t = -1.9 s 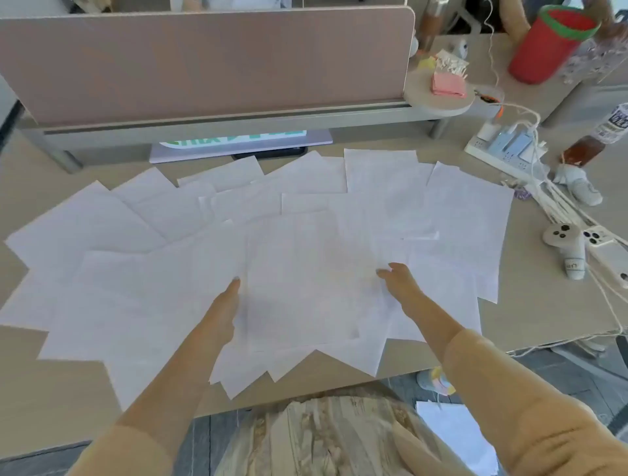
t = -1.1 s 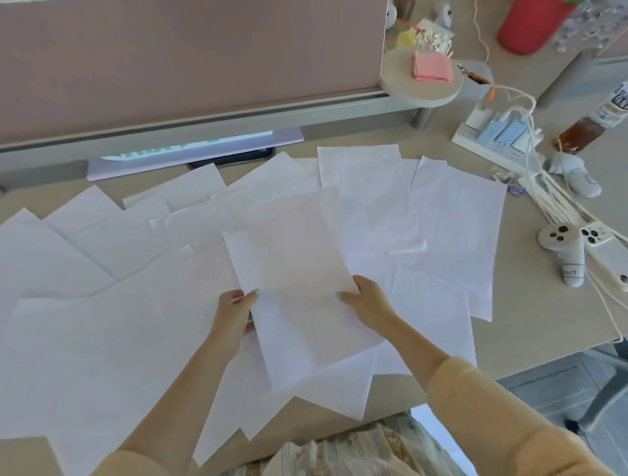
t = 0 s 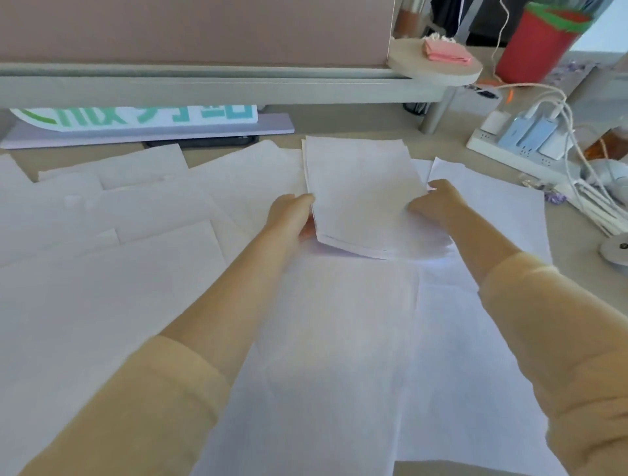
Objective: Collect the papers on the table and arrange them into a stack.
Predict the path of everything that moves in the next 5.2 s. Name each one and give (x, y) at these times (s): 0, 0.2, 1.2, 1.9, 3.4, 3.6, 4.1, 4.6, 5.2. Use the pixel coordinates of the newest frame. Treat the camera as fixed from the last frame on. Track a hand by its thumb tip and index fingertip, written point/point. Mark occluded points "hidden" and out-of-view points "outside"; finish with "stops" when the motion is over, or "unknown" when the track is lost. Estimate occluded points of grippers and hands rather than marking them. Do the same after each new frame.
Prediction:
stack of white paper: (367, 196) (370, 201) (160, 363) (175, 353) outside outside outside outside outside
left hand: (317, 205)/(319, 207) (317, 213)/(321, 215) (40, 411)/(60, 381) (81, 380)/(95, 351) unknown
right hand: (410, 204)/(428, 186) (409, 207)/(424, 199) (241, 325)/(237, 321) (208, 304)/(209, 304) outside outside outside outside outside

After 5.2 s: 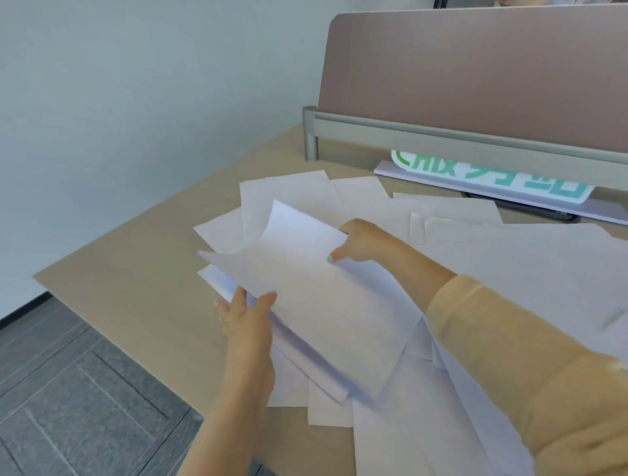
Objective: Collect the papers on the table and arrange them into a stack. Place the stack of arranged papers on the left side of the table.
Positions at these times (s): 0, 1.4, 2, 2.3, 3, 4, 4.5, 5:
stack of white paper: (319, 294) (297, 217) (298, 233) (294, 239) (305, 170) (277, 177) (154, 236) (176, 264)
stack of white paper: hidden hidden hidden hidden hidden hidden (356, 274) (389, 277)
left hand: (281, 289)/(260, 275) (247, 201)/(253, 203) (246, 217)/(248, 219) (257, 228)/(263, 225) (246, 160)/(247, 146) (245, 220)/(241, 222) (117, 269)/(115, 264) (140, 277)/(127, 270)
right hand: (324, 259)/(338, 252) (338, 199)/(337, 203) (342, 215)/(339, 215) (327, 230)/(329, 230) (352, 173)/(352, 158) (325, 200)/(318, 220) (234, 306)/(239, 271) (291, 294)/(304, 258)

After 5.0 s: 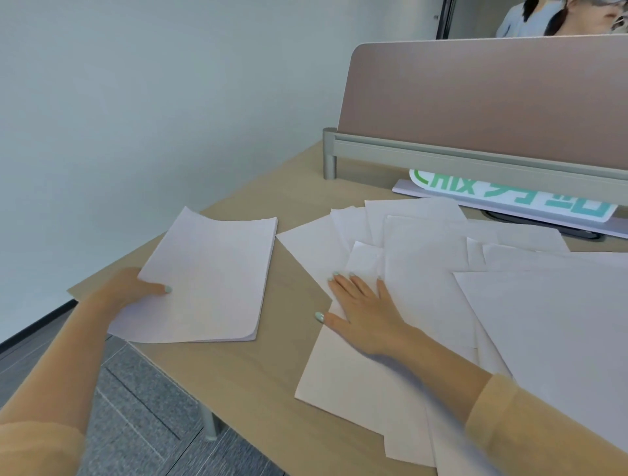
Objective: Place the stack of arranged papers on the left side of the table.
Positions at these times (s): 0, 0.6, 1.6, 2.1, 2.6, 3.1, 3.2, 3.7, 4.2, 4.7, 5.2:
stack of white paper: (417, 294) (427, 294) (430, 303) (440, 336) (438, 338) (443, 335) (442, 333) (431, 257) (449, 158) (435, 204) (439, 241)
left hand: (169, 292)/(156, 284) (328, 261)/(321, 242) (364, 273)/(377, 273) (357, 282)/(371, 279) (390, 297)/(356, 262) (406, 282)/(367, 247) (401, 270)/(369, 253) (386, 256)/(388, 242) (384, 165)/(368, 143) (368, 162)/(385, 162) (403, 255)/(406, 241)
right hand: (320, 310)/(329, 274) (399, 279)/(424, 247) (486, 277)/(478, 264) (460, 293)/(481, 274) (453, 291)/(480, 266) (462, 278)/(491, 260) (461, 277)/(488, 260) (492, 252)/(505, 242) (495, 184)/(490, 174) (497, 174)/(493, 175) (473, 238)/(474, 235)

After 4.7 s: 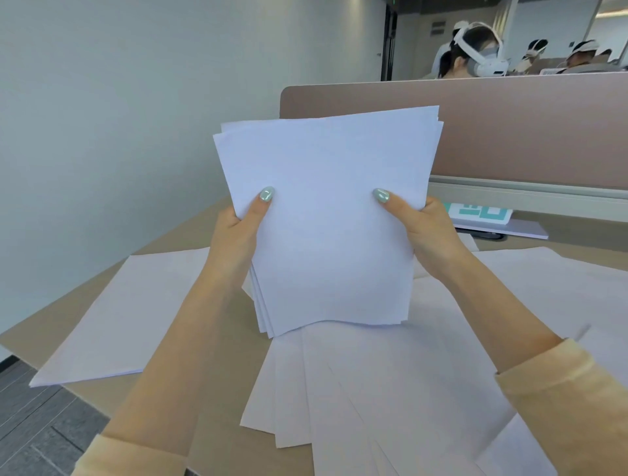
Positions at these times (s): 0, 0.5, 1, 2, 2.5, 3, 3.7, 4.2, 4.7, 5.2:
stack of white paper: (331, 221) (350, 253) (389, 363) (316, 340) (324, 340) (330, 341) (330, 261) (326, 225) (306, 228) (306, 231)
left hand: (270, 191)/(284, 189) (317, 267)/(321, 255) (306, 321)/(284, 303) (264, 316)/(274, 310) (277, 307)/(284, 301) (294, 312)/(302, 311) (284, 263)/(281, 236) (259, 187)/(260, 175) (206, 136)/(195, 115) (258, 207)/(262, 197)
right hand: (376, 193)/(373, 194) (380, 247)/(383, 244) (419, 335)/(421, 321) (383, 323)/(390, 302) (374, 328)/(382, 302) (377, 323)/(385, 299) (409, 251)/(402, 251) (423, 178)/(405, 172) (375, 196)/(377, 177) (352, 192)/(344, 184)

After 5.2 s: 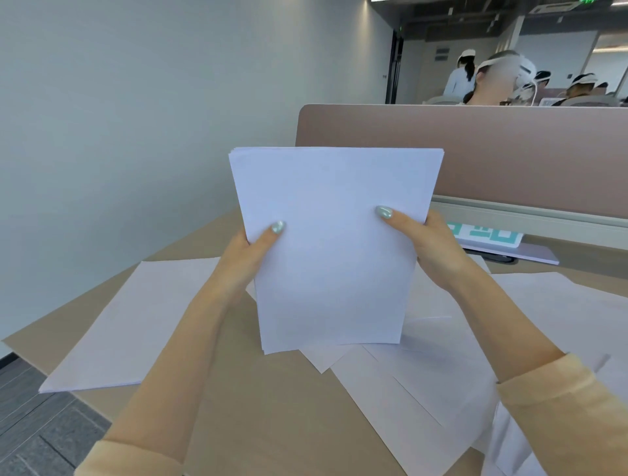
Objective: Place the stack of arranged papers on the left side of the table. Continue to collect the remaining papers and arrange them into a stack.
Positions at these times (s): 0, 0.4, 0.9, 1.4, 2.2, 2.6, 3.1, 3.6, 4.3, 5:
stack of white paper: (334, 247) (333, 244) (338, 248) (283, 227) (162, 318) (156, 317) stops
stack of white paper: hidden hidden hidden hidden (350, 289) (350, 289) (337, 296) (313, 298) (422, 290) (448, 324)
left hand: (286, 221)/(288, 211) (286, 192)/(287, 172) (296, 243)/(303, 230) (246, 261)/(244, 260) (109, 325)/(82, 335) (249, 294)/(228, 276) (275, 290)/(277, 286) (291, 301)/(288, 291) (378, 293)/(383, 286) (404, 291)/(408, 295)
right hand: (379, 210)/(371, 203) (404, 146)/(395, 128) (389, 226)/(372, 209) (315, 255)/(313, 254) (225, 316)/(241, 325) (396, 275)/(413, 267) (380, 302)/(396, 273) (346, 307)/(351, 283) (489, 267)/(466, 281) (481, 314)/(494, 296)

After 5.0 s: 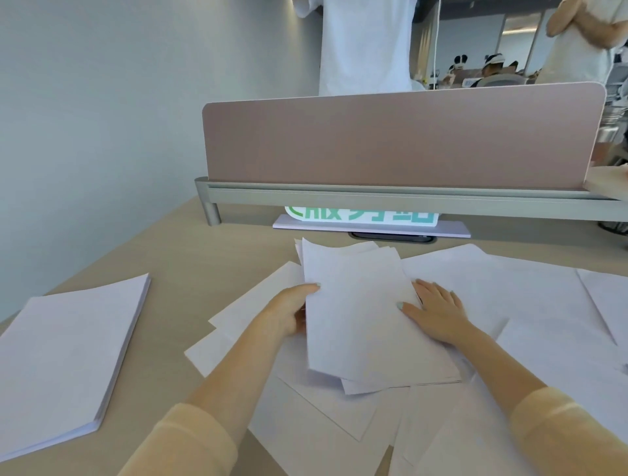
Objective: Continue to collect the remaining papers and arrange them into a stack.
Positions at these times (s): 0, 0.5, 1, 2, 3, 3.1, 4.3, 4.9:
stack of white paper: (368, 316) (314, 330) (303, 357) (270, 299) (247, 261) (247, 267) (261, 258) (227, 250)
left hand: (322, 291)/(327, 293) (277, 338)/(285, 314) (241, 341)/(236, 342) (232, 294)/(234, 274) (157, 201)/(143, 162) (150, 184)/(121, 142) (230, 283)/(233, 279) (204, 308)/(205, 307)
right hand: (401, 300)/(413, 278) (362, 291)/(367, 299) (342, 304)/(357, 306) (310, 266)/(320, 251) (307, 206)/(302, 200) (313, 193)/(305, 183) (293, 248)/(296, 240) (264, 283)/(265, 283)

